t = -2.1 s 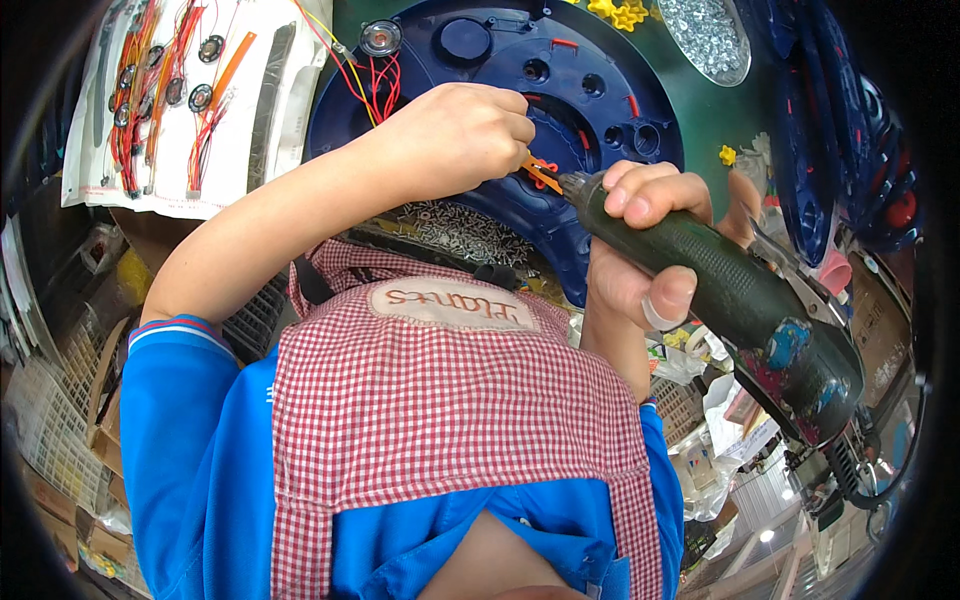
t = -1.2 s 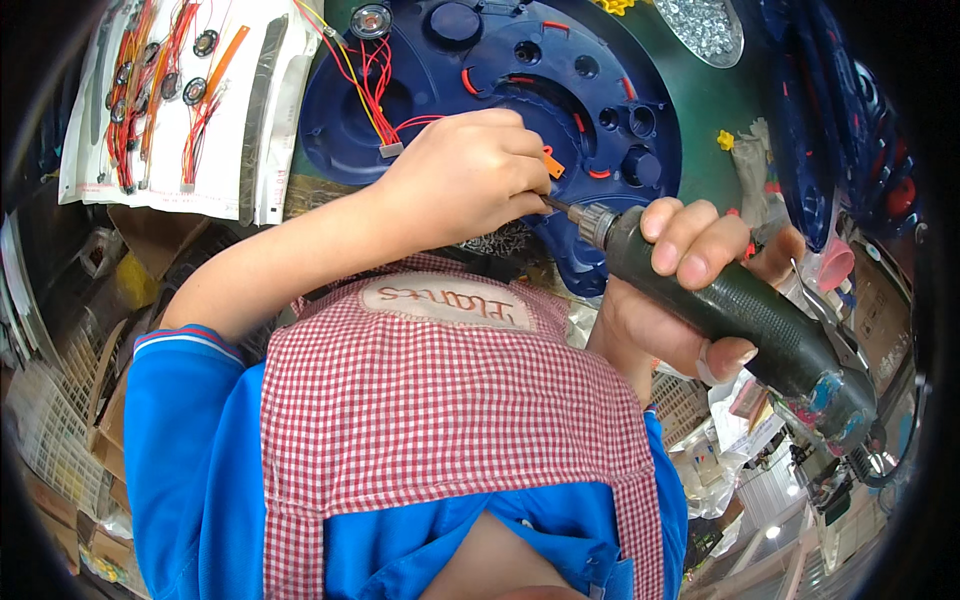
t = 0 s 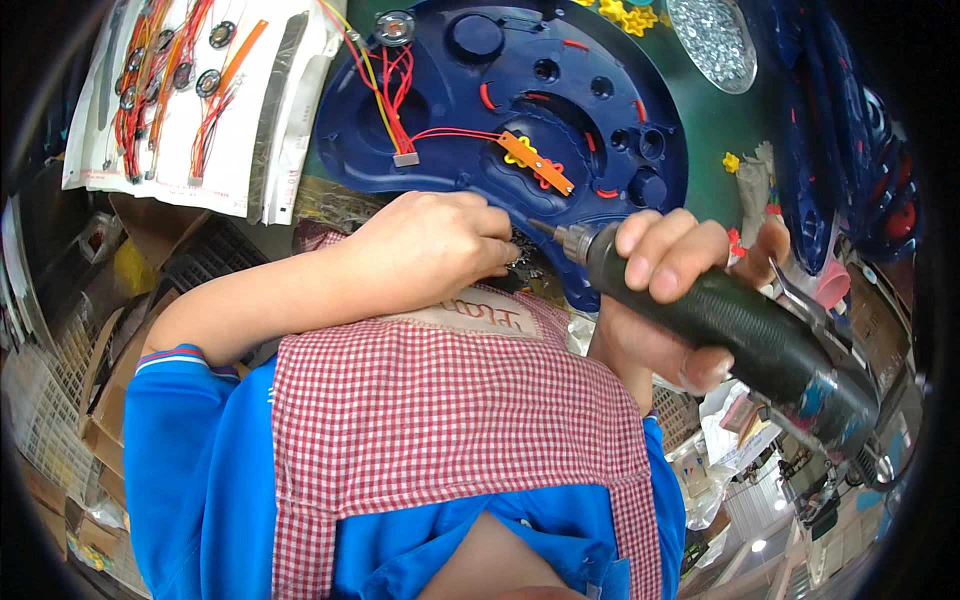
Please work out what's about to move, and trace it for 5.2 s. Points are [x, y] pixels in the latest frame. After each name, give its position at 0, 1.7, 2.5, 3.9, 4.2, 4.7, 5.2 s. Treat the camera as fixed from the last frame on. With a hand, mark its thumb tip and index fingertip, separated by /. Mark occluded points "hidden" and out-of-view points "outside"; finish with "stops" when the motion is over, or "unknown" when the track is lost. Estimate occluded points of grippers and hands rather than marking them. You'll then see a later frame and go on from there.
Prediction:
dark green electric screwdriver: [727, 322] [767, 201] [646, 163] [589, 182] [537, 133] [537, 118] [751, 228]
left hand: [489, 279]/[495, 260] outside [432, 134]/[435, 107] [375, 122]/[396, 95] [384, 118]/[413, 93] [385, 118]/[411, 91] outside
right hand: [722, 412]/[792, 210] [750, 283]/[775, 41] [691, 356]/outside [602, 358]/outside [420, 199]/outside [417, 157]/outside [749, 304]/[789, 86]

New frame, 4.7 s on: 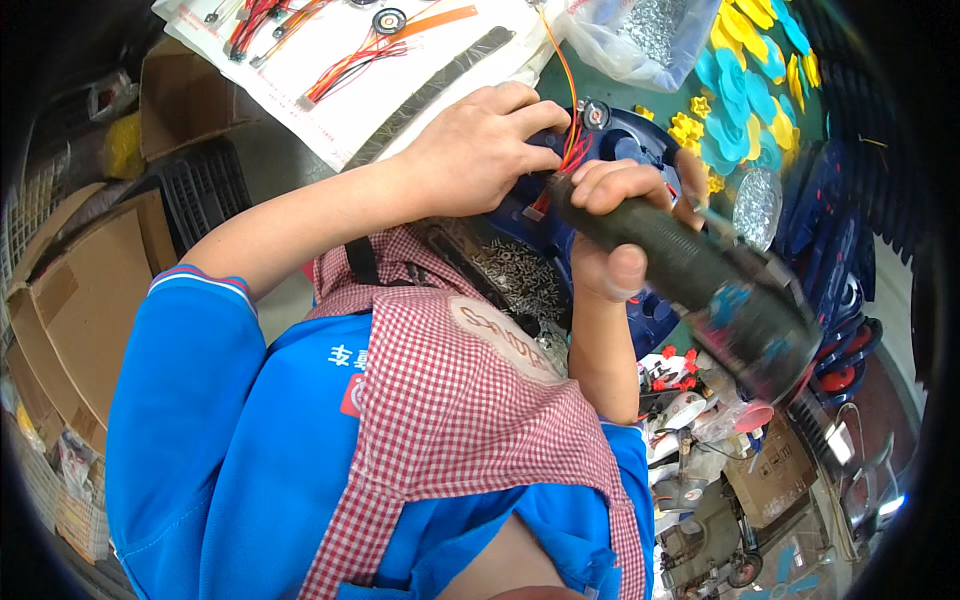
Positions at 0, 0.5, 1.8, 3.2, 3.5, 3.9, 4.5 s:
dark green electric screwdriver: [690, 277] [743, 367] [734, 403] [655, 450] [651, 447] [681, 440] [688, 432]
wire harness with speaker and orange circuit strip: [567, 162] [567, 162] [567, 162] [554, 173] [552, 170] [612, 199] [619, 263]
left hand: [516, 165]/[551, 158] [642, 35]/[632, 27] [577, 247]/[588, 238] [578, 239]/[604, 221] [578, 238]/[603, 222] [651, 274]/[662, 264] [664, 274]/[667, 264]
right hand: [628, 262]/[707, 143] [735, 404]/[793, 298] [715, 459]/[791, 357] [635, 449]/[693, 414] [630, 436]/[672, 404] [668, 450]/[721, 390] [662, 440]/[715, 374]

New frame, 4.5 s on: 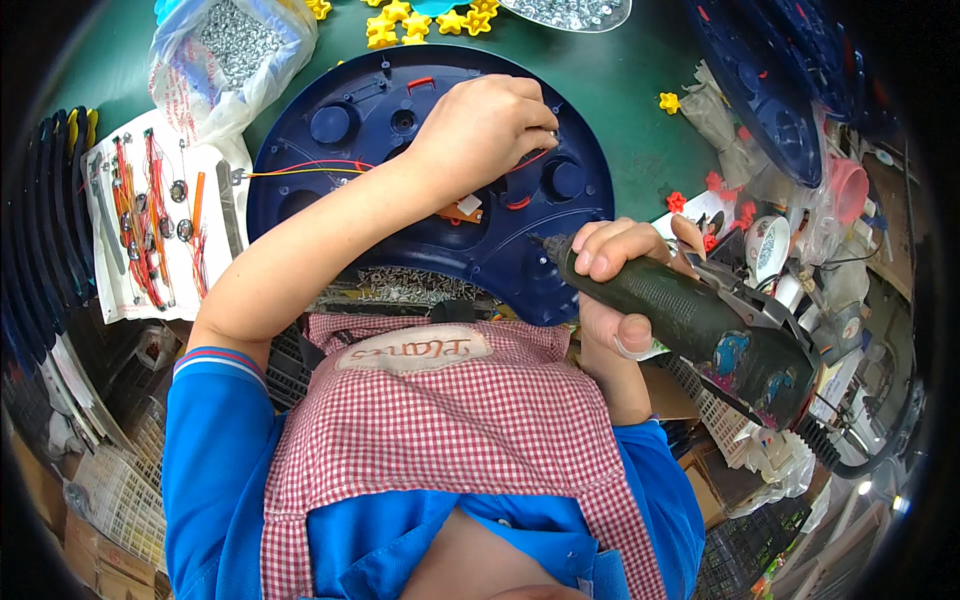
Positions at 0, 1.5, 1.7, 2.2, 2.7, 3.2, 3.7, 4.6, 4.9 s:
dark green electric screwdriver: [687, 322] [763, 225] [744, 239] [735, 261] [737, 239] [722, 202] [656, 148] [710, 242] [715, 240]
wire harness with speaker and orange circuit strip: [450, 195] [366, 186] [365, 178] stops
left hand: [548, 141]/[543, 127] [519, 162]/[533, 141] [519, 177]/[535, 154] [512, 188]/[507, 169] [529, 177]/[547, 118] [523, 168]/[545, 123] [496, 209]/[495, 177] [506, 188]/[502, 166] [507, 188]/[505, 166]
right hand: [633, 364]/[686, 201] [752, 333]/[780, 121] [735, 349]/[775, 124] [747, 372]/[789, 150] [730, 281]/[775, 136] [677, 197]/[711, 105] [608, 166]/[638, 40] [755, 339]/[780, 111] [755, 345]/[782, 117]

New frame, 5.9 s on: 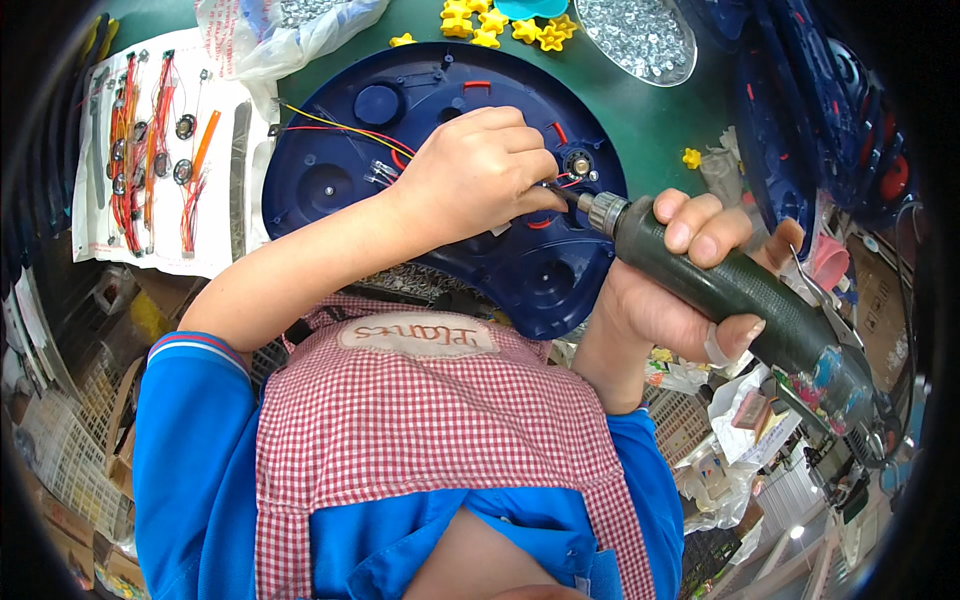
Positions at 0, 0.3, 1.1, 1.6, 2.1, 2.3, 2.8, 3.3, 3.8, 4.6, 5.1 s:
dark green electric screwdriver: [742, 297] [744, 285] [777, 345] [726, 321] stops
wire harness with speaker and orange circuit strip: [402, 154] [402, 154] [402, 154] [473, 190] [502, 153] [528, 170] [503, 164] [471, 162] [457, 161] [465, 171] [472, 178]
left hand: [546, 200]/[542, 173] [537, 185]/[541, 154] [447, 120]/[447, 104] [419, 198]/[421, 179] [510, 153]/[516, 154] [526, 179]/[523, 177] [461, 148]/[469, 149] [445, 137]/[452, 79] [444, 133]/[456, 85] [446, 133]/[454, 115] [455, 135]/[470, 112]
right hand: [751, 373]/[799, 220] [735, 326]/[785, 187] [789, 364]/[792, 275] [514, 254]/[534, 207] [557, 168]/[568, 147] [556, 147]/[537, 127] [539, 137]/[524, 112] [495, 128]/[486, 113] [490, 127]/[478, 111] [535, 125]/[520, 107] [554, 142]/[550, 131]

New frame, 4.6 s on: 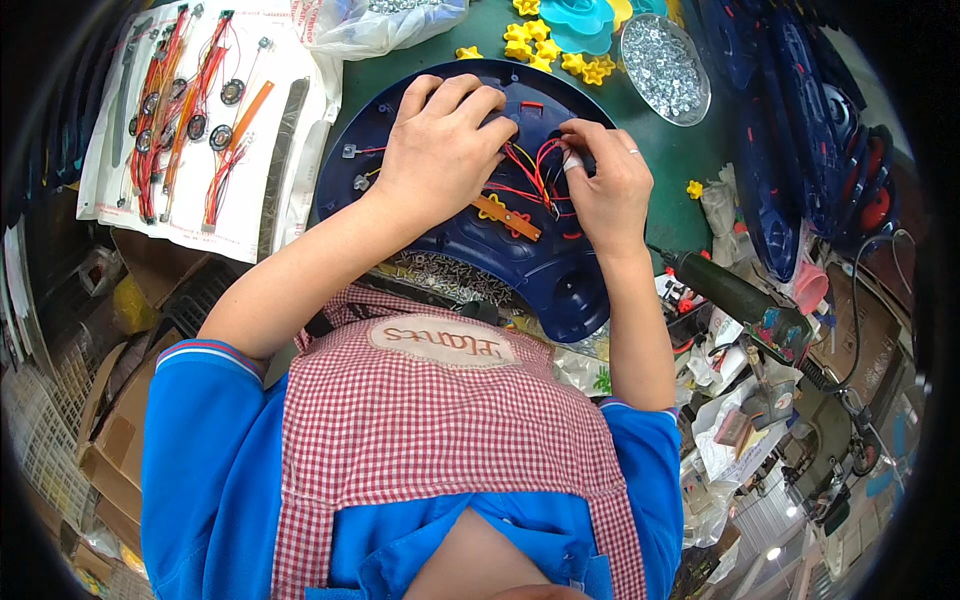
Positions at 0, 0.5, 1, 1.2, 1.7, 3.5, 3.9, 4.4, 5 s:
wire harness with speaker and orange circuit strip: [534, 177] [541, 184] [552, 198] [549, 199] [551, 198] hidden hidden hidden hidden
navy plastic toy panel: hidden hidden hidden hidden hidden hidden hidden [779, 39] [545, 91]
yellow plastic flower disc: hidden hidden hidden hidden hidden outside [389, 172] [410, 186] [410, 186]
turquoise plastic flower disc: hidden hidden hidden hidden hidden outside [600, 257] stops
left hand: [495, 145]/[504, 130] [500, 148]/[517, 129] [488, 149]/[499, 134] [487, 150]/[495, 133] [490, 167]/[488, 146] outside [367, 184]/[403, 135] [452, 185]/[479, 138] [258, 22]/[339, 11]
right hand: [571, 148]/[563, 131] [584, 165]/[582, 156] [587, 192]/[585, 177] [585, 194]/[584, 166] [609, 203]/[624, 173] outside [592, 212]/[585, 200] [759, 39]/[774, 39] [738, 253]/[711, 184]

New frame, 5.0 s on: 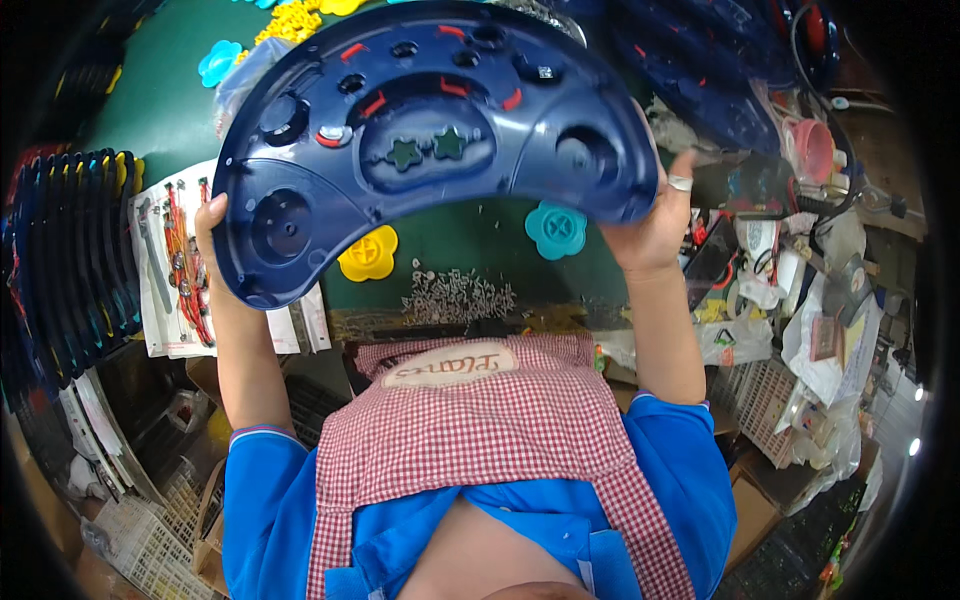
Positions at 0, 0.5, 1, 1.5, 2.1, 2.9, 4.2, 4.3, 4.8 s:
navy plastic toy panel: [432, 127] [460, 183] [471, 197] [466, 202] stops
yellow star button: hidden hidden hidden hidden [397, 88] [456, 220] [447, 221] [448, 222] [454, 224]
red star button: hidden hidden hidden hidden [680, 212] [482, 220] stops
left hand: [215, 191]/[266, 156] [341, 241]/[314, 193] [342, 238]/[322, 210] [347, 231]/[311, 199] [383, 92]/[393, 81] [452, 236]/[450, 218] [456, 266]/[453, 254] [458, 241]/[454, 227] [445, 214]/[442, 208]
right hand: [680, 147]/[622, 105] [582, 230]/[604, 182] [591, 240]/[616, 197] [593, 242]/[614, 200] [671, 217]/[677, 207] [488, 232]/[489, 215] [502, 216]/[501, 210] stops

